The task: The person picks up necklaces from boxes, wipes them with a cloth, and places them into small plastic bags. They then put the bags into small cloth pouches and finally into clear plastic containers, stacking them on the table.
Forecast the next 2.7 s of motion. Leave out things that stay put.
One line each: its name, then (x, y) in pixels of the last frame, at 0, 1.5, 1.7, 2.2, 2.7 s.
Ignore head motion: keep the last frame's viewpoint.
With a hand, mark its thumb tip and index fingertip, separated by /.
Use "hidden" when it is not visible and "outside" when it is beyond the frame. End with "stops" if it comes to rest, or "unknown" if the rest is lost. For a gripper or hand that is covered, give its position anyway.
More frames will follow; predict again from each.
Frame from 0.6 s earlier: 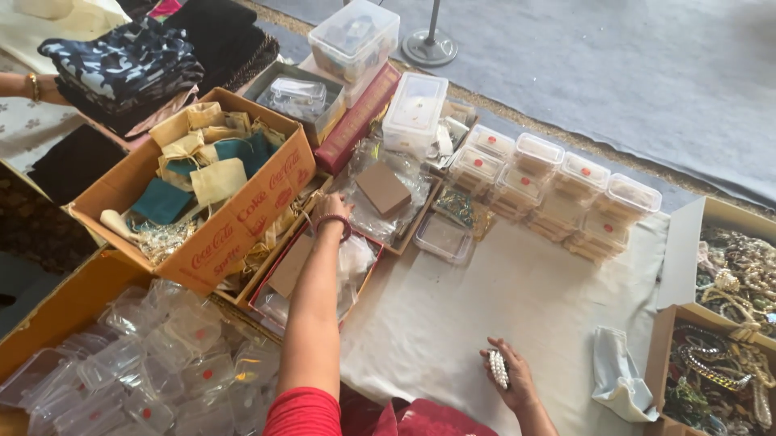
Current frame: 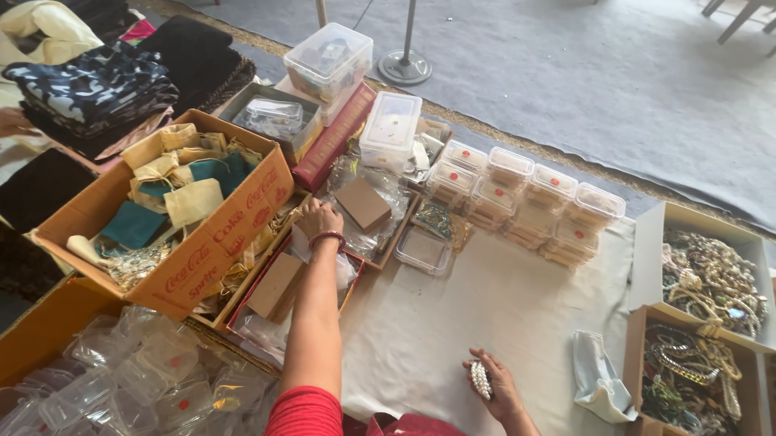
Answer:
white pearl bead necklace bundle: (480, 379) (491, 395) (506, 384) (487, 376) (490, 373)
left hand: (335, 212)/(331, 210) (483, 370)/(477, 347) (470, 360)/(471, 354) (467, 347)/(464, 346) (463, 353)/(471, 349)
right hand: (483, 354)/(472, 351) (484, 369)/(477, 369) (517, 359)/(504, 365) (494, 357)/(479, 352) (497, 354)/(485, 352)

